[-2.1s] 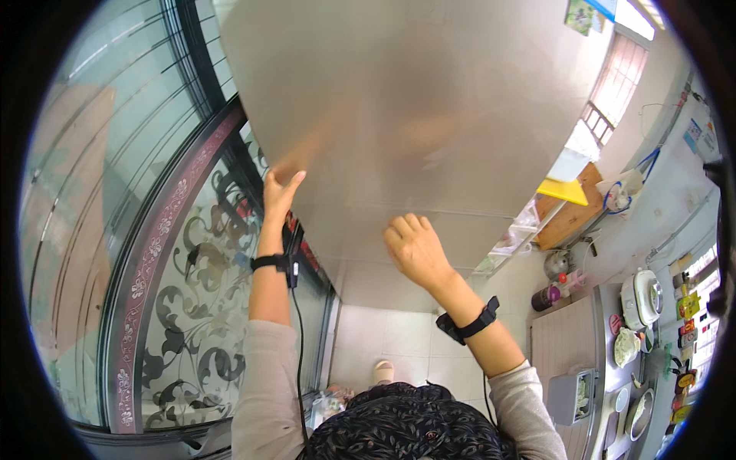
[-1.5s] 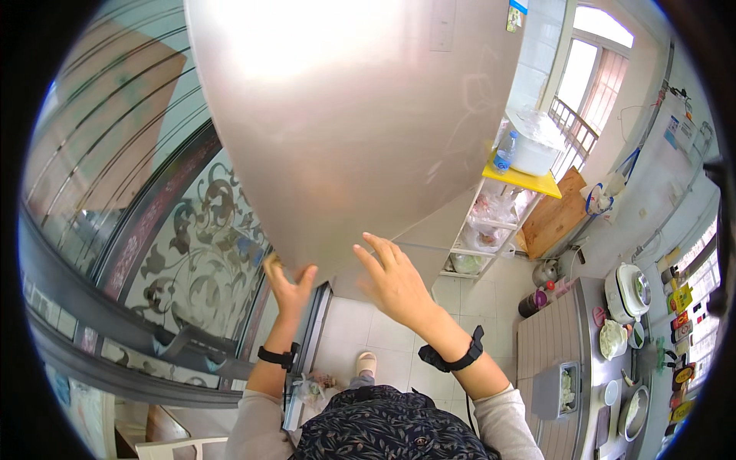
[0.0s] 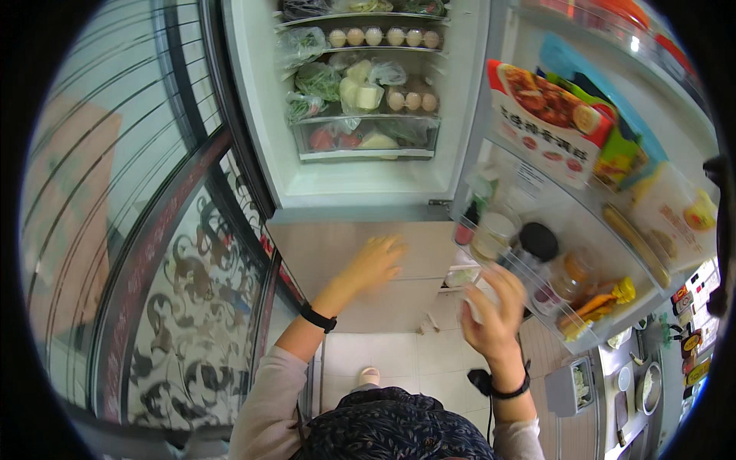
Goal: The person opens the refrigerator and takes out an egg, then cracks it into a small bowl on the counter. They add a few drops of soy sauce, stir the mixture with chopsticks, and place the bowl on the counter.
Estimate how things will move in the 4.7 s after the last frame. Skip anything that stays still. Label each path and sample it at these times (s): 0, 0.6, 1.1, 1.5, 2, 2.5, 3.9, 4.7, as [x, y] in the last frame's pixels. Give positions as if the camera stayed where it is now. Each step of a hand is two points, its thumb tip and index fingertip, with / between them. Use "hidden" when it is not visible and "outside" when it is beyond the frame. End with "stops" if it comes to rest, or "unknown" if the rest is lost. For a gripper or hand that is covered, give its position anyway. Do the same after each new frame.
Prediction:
silver refrigerator door: [592, 172] [566, 188] stops
left hand: [397, 270]/[405, 247] [383, 136]/[384, 121] [409, 102]/[413, 93] [419, 108]/[424, 102] [413, 102]/[419, 95] [426, 107]/[431, 100] [419, 91]/[422, 87] [420, 94]/[421, 88]
right hand: [470, 299]/[471, 288] [398, 134]/[401, 125] [412, 127]/[420, 109] [418, 126]/[421, 111] [420, 124]/[423, 106] [426, 126]/[430, 108] [419, 101]/[429, 100] [420, 100]/[436, 90]

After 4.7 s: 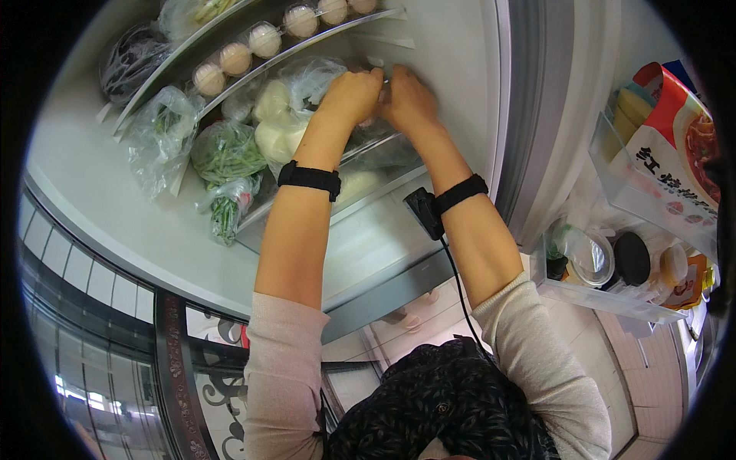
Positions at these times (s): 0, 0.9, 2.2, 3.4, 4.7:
silver refrigerator door: [638, 184] [638, 184] [638, 184] [638, 184] [619, 241]
pale egg: hidden [387, 98] [400, 107] [639, 351] [699, 337]
clear plastic egg carton: [374, 94] [371, 96] [361, 100] [409, 130] hidden
left hand: [374, 94]/[370, 84] [369, 98]/[373, 82] [385, 102]/[384, 89] [566, 364]/[580, 352] [620, 286]/[633, 276]
right hand: [378, 103]/[393, 78] [374, 109]/[396, 73] [396, 111]/[411, 86] [629, 339]/[637, 338] [685, 326]/[693, 318]

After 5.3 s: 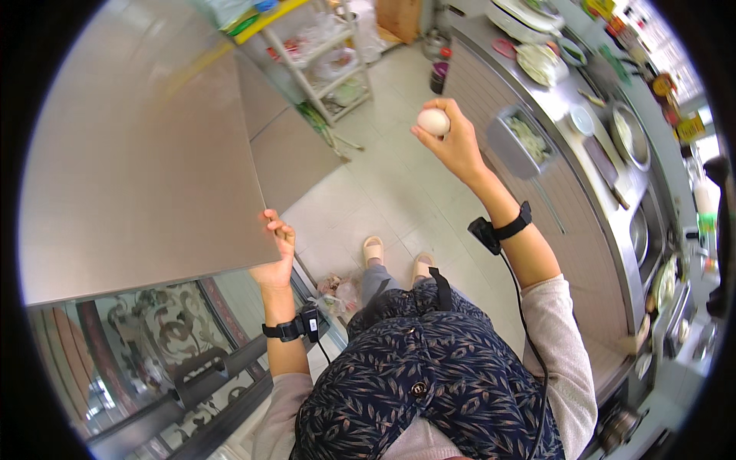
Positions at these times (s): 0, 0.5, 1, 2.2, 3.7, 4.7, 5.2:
silver refrigerator door: [138, 149] [91, 157] [97, 134] [140, 70] hidden hidden hidden
pale egg: [434, 122] [316, 121] [252, 125] [542, 196] [588, 151] [597, 140] [605, 117]
small white bowl: [581, 121] [581, 121] [581, 121] [581, 121] [577, 116] [591, 107] [591, 107]
left hand: [238, 230]/[257, 206] [170, 246]/[173, 219] [176, 161]/[153, 165] [468, 155]/[484, 141] [563, 109]/[558, 113] [573, 100]/[571, 95] [598, 107]/[605, 106]
right hand: [410, 126]/[423, 107] [304, 133]/[306, 112] [248, 135]/[246, 116] [530, 190]/[546, 184] [583, 145]/[590, 152] [594, 136]/[599, 137] [613, 119]/[603, 115]

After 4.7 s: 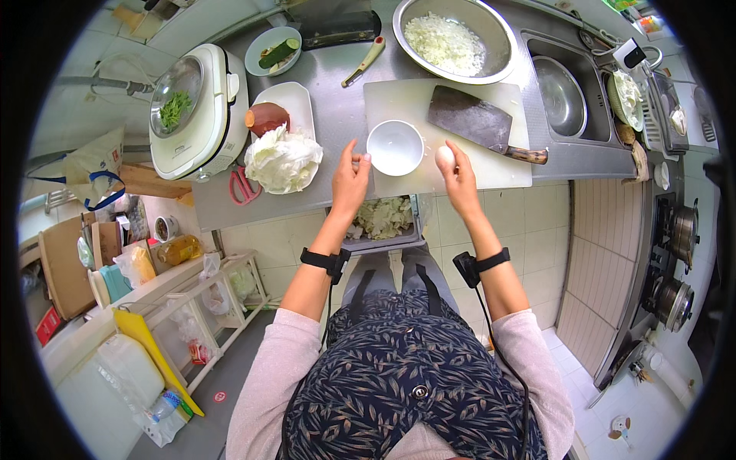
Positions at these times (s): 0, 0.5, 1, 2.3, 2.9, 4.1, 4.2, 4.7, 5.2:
pale egg: [445, 158] [427, 147] [405, 148] [397, 139] [399, 133] [398, 146] [394, 153] [361, 237] [361, 237]
left hand: [370, 157]/[358, 141] [407, 158]/[411, 132] [400, 159]/[403, 137] [395, 148]/[394, 127] [382, 146]/[391, 126] [378, 159]/[378, 131] [378, 167]/[377, 142] [362, 244]/[357, 216] [354, 161]/[342, 174]
right hand: [437, 162]/[442, 143] [439, 135]/[420, 140] [405, 136]/[398, 148] [400, 149]/[403, 126] [414, 148]/[404, 126] [413, 158]/[417, 138] [409, 164]/[412, 145] [390, 231]/[388, 209] [420, 168]/[410, 161]

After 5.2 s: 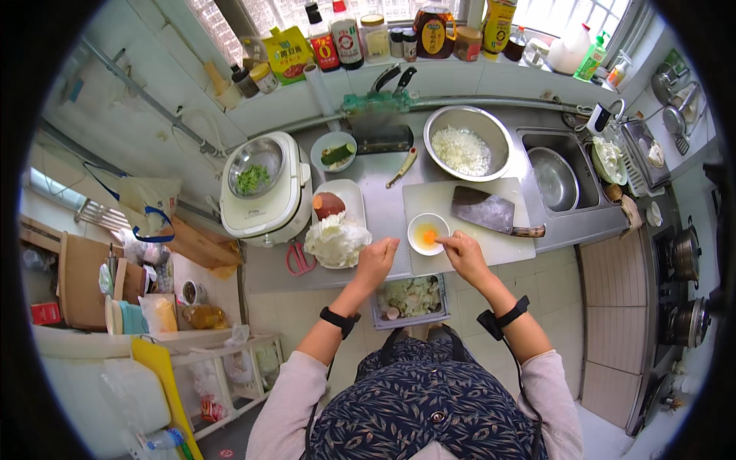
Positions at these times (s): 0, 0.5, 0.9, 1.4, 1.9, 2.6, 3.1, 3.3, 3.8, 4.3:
small soy sauce bottle: [515, 46] [515, 46] [515, 46] [515, 46] [511, 46] [517, 49] [551, 102] [537, 135] [466, 236] [418, 251]
red bottle cap: [521, 29] [521, 29] [521, 29] [521, 29] [517, 29] [522, 39] [592, 78] [586, 105] [561, 150] [524, 205]
left hand: [396, 240]/[386, 251] [412, 225]/[400, 234] [419, 221]/[409, 224] [524, 113]/[510, 101] [521, 60]/[492, 46] [524, 59]/[505, 43] [550, 119]/[536, 92] [533, 156]/[519, 125] [470, 254]/[444, 226] [405, 267]/[398, 243]
right hand: [446, 246]/[438, 241] [431, 215]/[428, 213] [448, 222]/[447, 217] [541, 136]/[535, 137] [553, 101]/[547, 97] [551, 109]/[543, 109] [563, 93]/[568, 87] [546, 125]/[558, 119] [492, 213]/[491, 209] [489, 210]/[485, 202]

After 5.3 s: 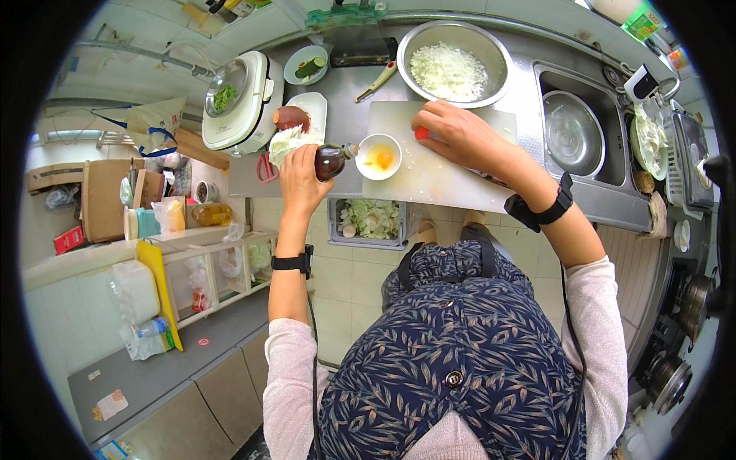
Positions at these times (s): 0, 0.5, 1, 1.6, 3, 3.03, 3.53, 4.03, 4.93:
small soy sauce bottle: [331, 160] [339, 155] [335, 157] [351, 167] [325, 161] [325, 161] [343, 157] [438, 63] outside
red bottle cap: [421, 133] [418, 128] [417, 132] [336, 146] hidden hidden hidden [437, 32] outside
left hand: [325, 175]/[319, 147] [329, 171]/[327, 142] [343, 176]/[324, 146] [379, 187]/[353, 152] [359, 170]/[327, 142] [358, 170]/[327, 141] [369, 171]/[338, 144] [446, 99]/[419, 64] outside
right hand: [423, 141]/[424, 129] [422, 139]/[423, 129] [422, 146]/[421, 134] [375, 146]/[367, 139] [341, 134]/[357, 124] [340, 133]/[355, 122] [346, 136]/[364, 128] [487, 47]/[486, 56] [572, 42]/[562, 45]

